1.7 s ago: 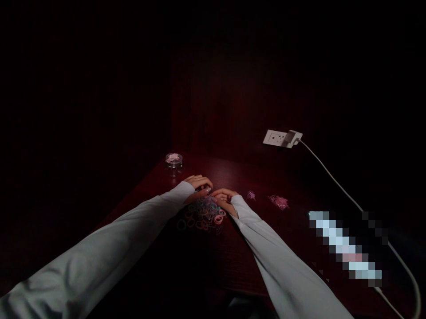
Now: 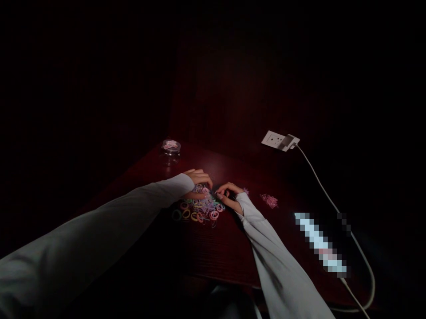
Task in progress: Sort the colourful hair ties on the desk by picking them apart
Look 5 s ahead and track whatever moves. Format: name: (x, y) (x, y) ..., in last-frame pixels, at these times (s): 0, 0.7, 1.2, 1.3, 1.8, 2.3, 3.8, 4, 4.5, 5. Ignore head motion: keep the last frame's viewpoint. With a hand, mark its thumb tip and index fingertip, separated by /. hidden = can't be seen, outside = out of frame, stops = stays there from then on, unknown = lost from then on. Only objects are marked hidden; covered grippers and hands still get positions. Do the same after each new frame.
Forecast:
small purple hair tie: hidden hidden hidden hidden hidden hidden hidden (213, 186) (215, 189) (243, 187)
left hand: (206, 195)/(210, 189) (205, 194)/(210, 190) (213, 194)/(212, 192) (212, 194)/(210, 194) (210, 189)/(206, 191) (214, 190)/(213, 190) (212, 180)/(207, 186) (212, 182)/(207, 187) stops
right hand: (217, 194)/(215, 194) (212, 202)/(213, 201) (214, 197)/(214, 197) (215, 196)/(214, 197) (217, 194)/(217, 196) (216, 192)/(216, 194) (214, 198)/(214, 202) (213, 193)/(214, 194) (213, 190)/(212, 192) (241, 187)/(242, 189)

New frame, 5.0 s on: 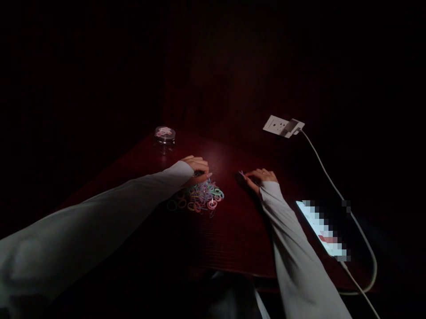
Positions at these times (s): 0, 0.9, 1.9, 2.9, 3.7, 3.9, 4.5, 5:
left hand: (211, 174)/(202, 180) (207, 165)/(202, 171) (207, 161)/(196, 173) (208, 164)/(198, 176) (208, 165)/(197, 175) stops
right hand: (241, 176)/(242, 178) (256, 166)/(249, 170) (209, 185)/(208, 185) (220, 172)/(215, 175) (208, 198)/(209, 197) (209, 195)/(210, 196) (208, 196)/(211, 199) (207, 201)/(205, 198)

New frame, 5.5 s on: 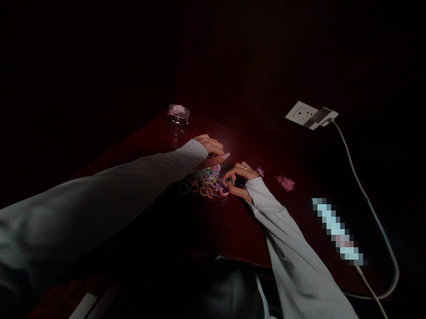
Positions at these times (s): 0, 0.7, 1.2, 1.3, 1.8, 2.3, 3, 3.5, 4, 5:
small pink hair tie: hidden hidden (229, 175) (230, 174) (232, 166) (225, 174) (292, 173) hidden hidden hidden
left hand: (226, 154)/(212, 163) (226, 156)/(213, 166) (228, 173)/(215, 173) (229, 172)/(215, 174) (229, 162)/(217, 173) (227, 163)/(212, 170) (228, 163)/(224, 167) (228, 164)/(221, 169) (223, 152)/(215, 157) (225, 141)/(211, 157)
right hand: (222, 182)/(221, 181) (221, 179)/(224, 180) (226, 173)/(228, 174) (227, 173)/(229, 174) (230, 166)/(228, 173) (223, 176)/(224, 174) (288, 173)/(289, 177) (307, 176)/(306, 181) (292, 171)/(278, 172) (224, 171)/(221, 164)

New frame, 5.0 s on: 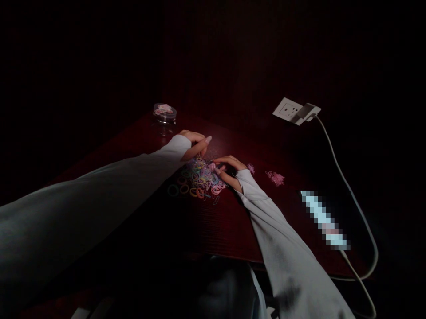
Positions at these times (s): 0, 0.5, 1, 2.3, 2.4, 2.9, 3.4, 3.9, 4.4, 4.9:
left hand: (212, 138)/(200, 156) (182, 100)/(183, 125) (176, 97)/(176, 122) (187, 107)/(185, 127) (185, 108)/(186, 127) (189, 106)/(187, 129) (186, 109)/(188, 129) (187, 111)/(189, 129) (187, 110)/(188, 130) (191, 109)/(188, 130)
right hand: (214, 170)/(210, 163) (211, 176)/(210, 169) (209, 177)/(207, 170) (212, 177)/(210, 165) (213, 176)/(210, 165) (212, 177)/(209, 164) (209, 179)/(208, 173) (214, 168)/(213, 164) (213, 169)/(212, 167) (224, 158)/(218, 162)

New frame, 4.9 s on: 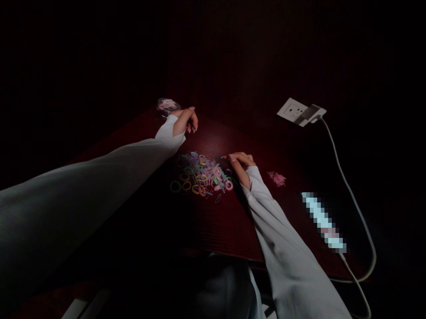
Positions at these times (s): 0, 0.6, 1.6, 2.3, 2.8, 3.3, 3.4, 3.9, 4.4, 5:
small pink hair tie: hidden hidden hidden (221, 164) (222, 164) (222, 163) (219, 164) (223, 164) (228, 161) (289, 171)
left hand: (196, 105)/(192, 126) (210, 113)/(202, 134) (207, 117)/(202, 136) (221, 155)/(209, 157) (217, 163)/(210, 166) (218, 158)/(211, 165) (218, 159)/(210, 165) (215, 163)/(210, 162) (217, 167)/(208, 171) (213, 166)/(209, 166)
right hand: (228, 156)/(221, 160) (221, 163)/(212, 165) (215, 172)/(213, 170) (218, 165)/(219, 164) (219, 164)/(220, 164) (221, 164)/(220, 164) (218, 165)/(218, 166) (220, 162)/(220, 173) (226, 157)/(227, 173) (287, 170)/(287, 178)

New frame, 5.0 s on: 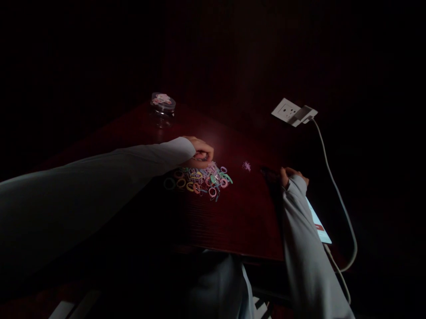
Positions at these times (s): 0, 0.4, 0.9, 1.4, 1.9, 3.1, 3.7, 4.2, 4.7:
left hand: (209, 163)/(205, 163) (211, 161)/(207, 163) (207, 159)/(213, 165) (207, 162)/(211, 167) (204, 159)/(212, 166) (214, 172)/(226, 162) (219, 167)/(225, 166) (218, 160)/(219, 162) (220, 161)/(214, 169)
right hand: (280, 169)/(279, 176) (281, 162)/(279, 172) (222, 160)/(222, 168) (227, 166)/(226, 173) (216, 175)/(217, 173) (217, 167)/(215, 172) (220, 164)/(216, 171) stops

